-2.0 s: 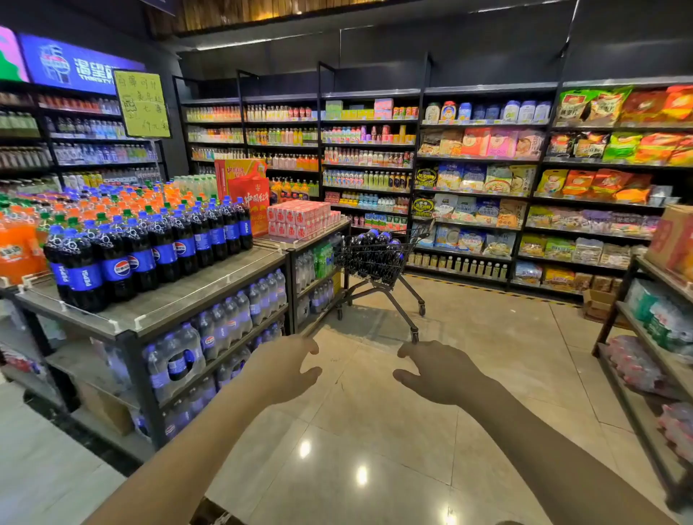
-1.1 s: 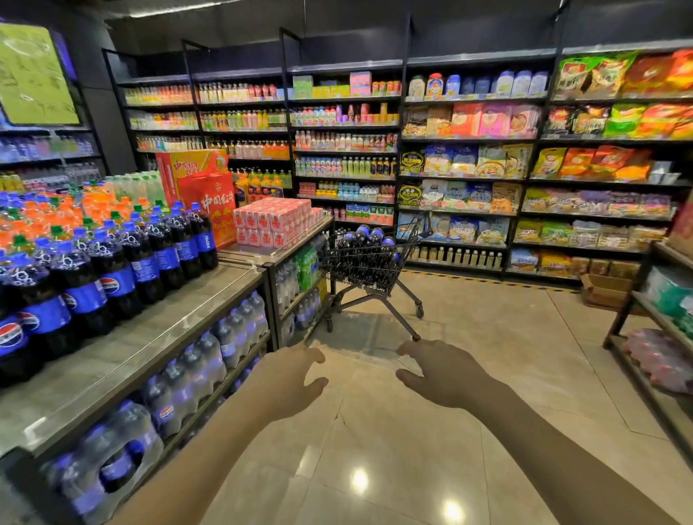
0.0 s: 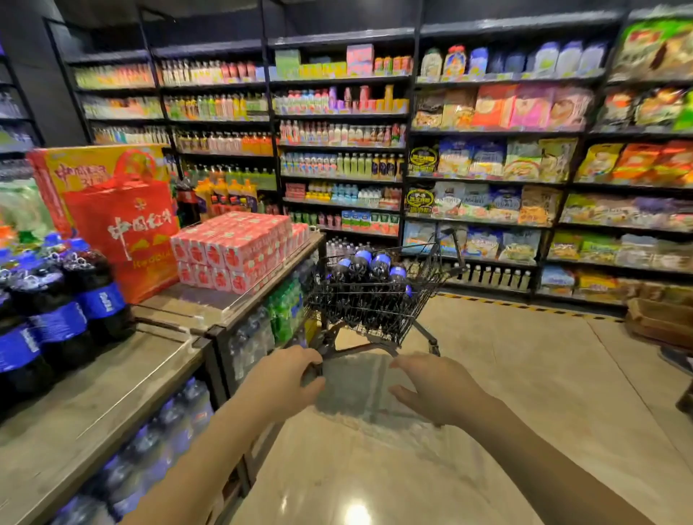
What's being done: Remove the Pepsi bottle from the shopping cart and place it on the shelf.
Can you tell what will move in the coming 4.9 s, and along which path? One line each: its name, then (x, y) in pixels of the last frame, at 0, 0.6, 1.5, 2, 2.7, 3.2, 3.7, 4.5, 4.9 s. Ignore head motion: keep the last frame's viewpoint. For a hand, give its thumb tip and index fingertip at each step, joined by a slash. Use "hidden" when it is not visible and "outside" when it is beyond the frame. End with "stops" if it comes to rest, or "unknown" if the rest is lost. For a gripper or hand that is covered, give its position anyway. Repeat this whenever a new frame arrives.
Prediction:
large Pepsi bottle with blue label: (358, 270) (358, 270) (358, 270) (358, 270) (361, 270) (361, 272) (360, 270) (341, 239) (312, 221)
left hand: (325, 374)/(322, 364) (319, 279)/(319, 277) (344, 239)/(345, 239) (346, 243)/(345, 245) (361, 260)/(356, 260) (369, 259)/(355, 267) (366, 259)/(352, 264) (353, 237)/(340, 234) (332, 224)/(316, 220)
right hand: (390, 384)/(388, 359) (357, 282)/(362, 281) (363, 238)/(365, 238) (359, 238)/(363, 240) (362, 246)/(369, 248) (358, 248)/(364, 250) (357, 241)/(365, 249) (339, 215)/(341, 216) (310, 195)/(308, 195)

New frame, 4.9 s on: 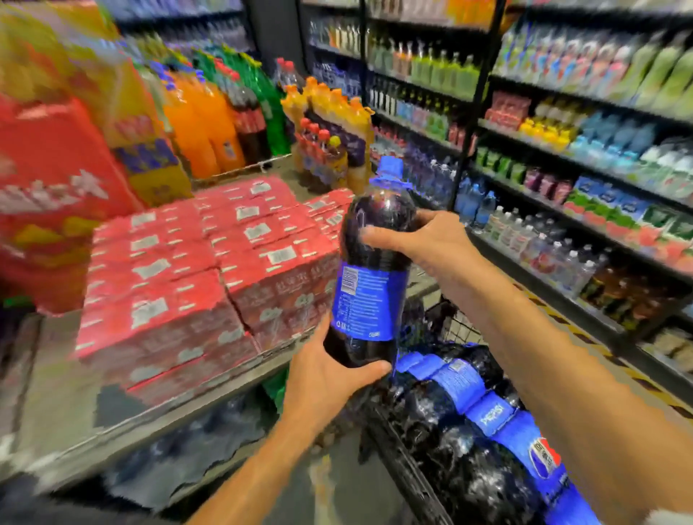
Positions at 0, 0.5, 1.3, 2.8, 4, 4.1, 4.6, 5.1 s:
large Pepsi bottle with blue label: (370, 298) outside hidden hidden outside outside outside outside
left hand: (393, 370)/(363, 318) (31, 520)/outside unknown
right hand: (365, 239)/(377, 226) outside unknown

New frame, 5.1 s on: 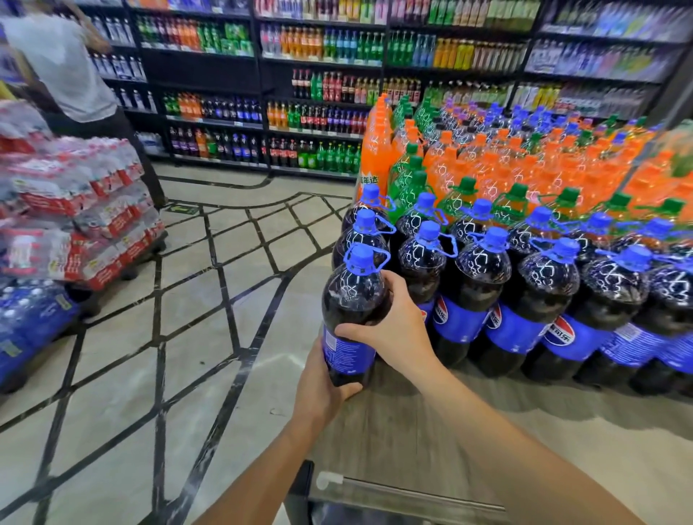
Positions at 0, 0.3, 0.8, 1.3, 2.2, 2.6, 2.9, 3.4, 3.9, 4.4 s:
left hand: (362, 385)/(332, 340) (353, 384)/(336, 344) (392, 406)/(383, 390) outside unknown
right hand: (335, 332)/(374, 274) (335, 332)/(376, 274) (401, 330)/(417, 290) outside unknown

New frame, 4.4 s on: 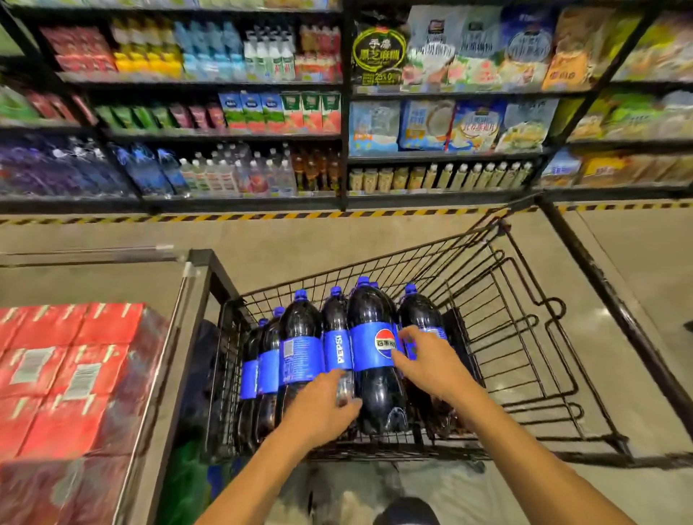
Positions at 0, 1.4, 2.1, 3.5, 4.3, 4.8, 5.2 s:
large Pepsi bottle with blue label: (375, 354) (348, 347) outside hidden hidden hidden hidden
left hand: (360, 399)/(347, 372) (389, 367)/(352, 369) outside unknown
right hand: (392, 356)/(397, 336) (328, 297)/(332, 292) outside unknown

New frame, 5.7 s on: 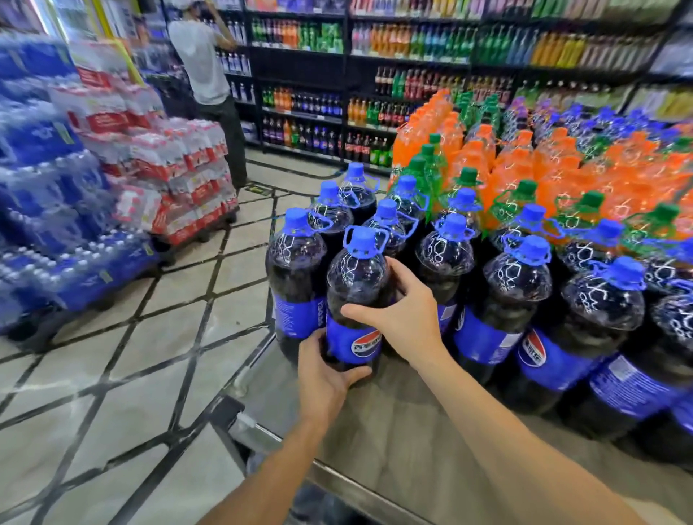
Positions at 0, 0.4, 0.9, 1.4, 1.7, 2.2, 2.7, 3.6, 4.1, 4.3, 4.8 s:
left hand: (369, 375)/(328, 335) (373, 374)/(327, 329) (361, 372)/(328, 330) (316, 389)/(315, 363) (372, 463)/(377, 422) outside unknown
right hand: (339, 309)/(377, 260) (341, 313)/(383, 259) (340, 314)/(385, 260) (366, 348)/(396, 299) outside/(486, 518) unknown

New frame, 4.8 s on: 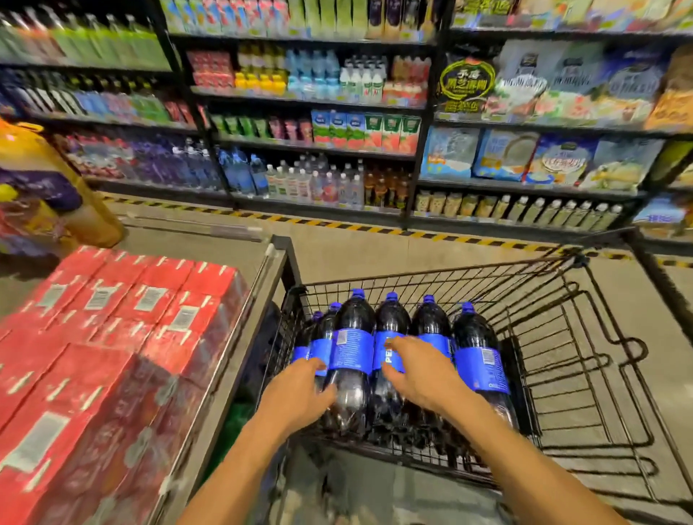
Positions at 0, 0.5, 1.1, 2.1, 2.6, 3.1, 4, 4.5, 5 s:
large Pepsi bottle with blue label: (351, 357) (351, 357) (351, 359) (325, 315) (279, 352) outside hidden hidden hidden
left hand: (337, 386)/(325, 367) (352, 378)/(335, 376) (358, 378)/(344, 378) (341, 356)/(325, 343) (331, 391)/(291, 376) outside unknown
right hand: (385, 363)/(386, 343) (351, 316)/(378, 323) (331, 302)/(368, 320) (305, 261)/(327, 267) (232, 311)/(245, 281) unknown

